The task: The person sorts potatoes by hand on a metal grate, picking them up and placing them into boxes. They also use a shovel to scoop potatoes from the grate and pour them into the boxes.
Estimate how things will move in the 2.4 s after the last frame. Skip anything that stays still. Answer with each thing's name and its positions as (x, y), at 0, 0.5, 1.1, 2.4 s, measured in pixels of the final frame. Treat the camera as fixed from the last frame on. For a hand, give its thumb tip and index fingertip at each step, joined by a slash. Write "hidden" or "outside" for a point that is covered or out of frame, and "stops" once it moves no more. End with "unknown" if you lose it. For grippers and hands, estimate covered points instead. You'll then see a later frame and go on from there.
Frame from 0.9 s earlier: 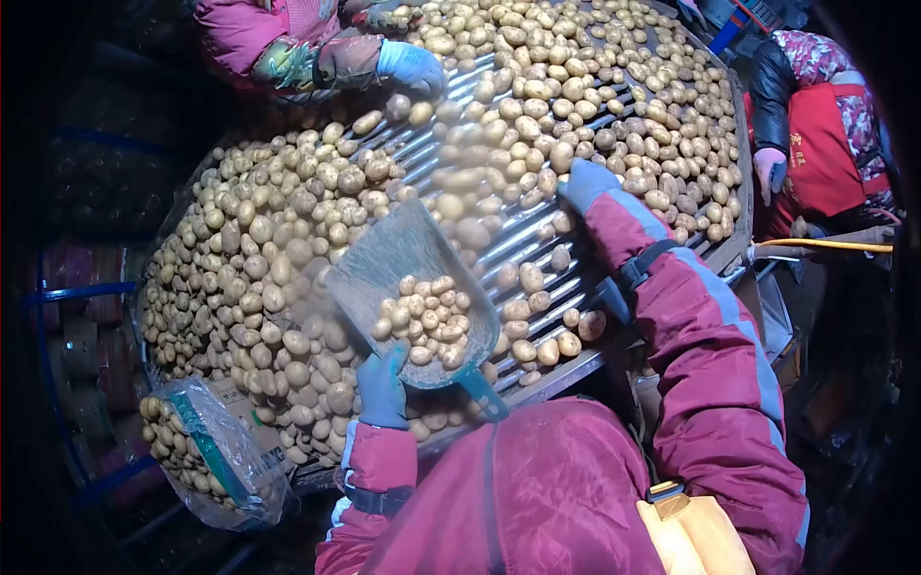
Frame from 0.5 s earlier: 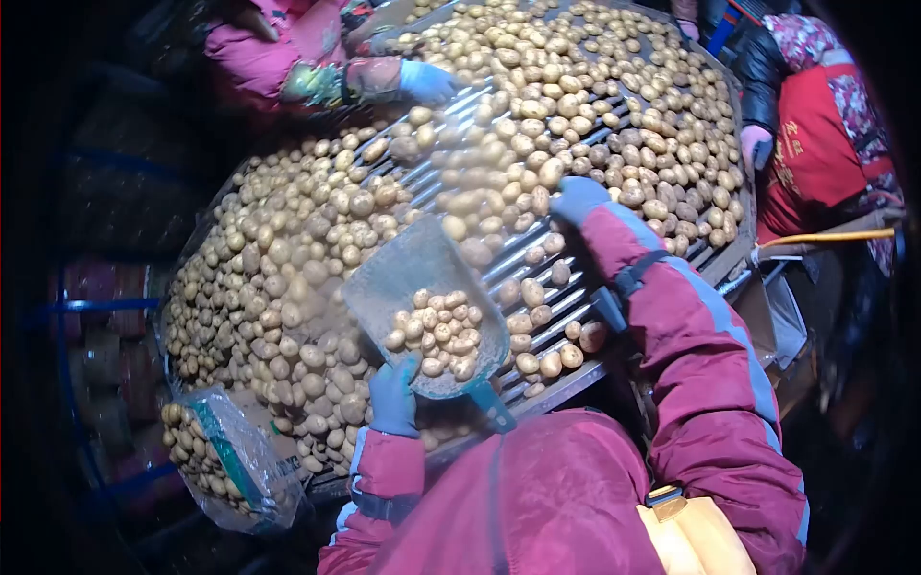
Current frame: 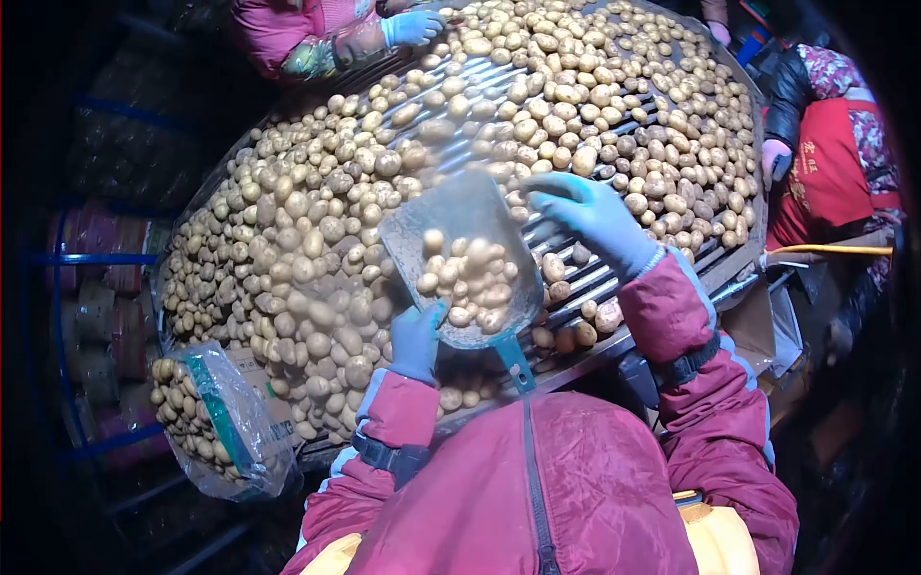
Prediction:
teal plastic scoop shovel: (462, 259) (536, 236) (770, 398) (790, 400)
bunch of small potatoes: (469, 280) (539, 265) (760, 408) hidden
left hand: (441, 300)/(446, 300) (501, 282)/(496, 285) (676, 375)/(674, 366) (670, 386)/(667, 375)
right hand: (536, 203)/(526, 190) (568, 339)/(541, 352) (734, 446)/(717, 454) (771, 453)/(754, 466)

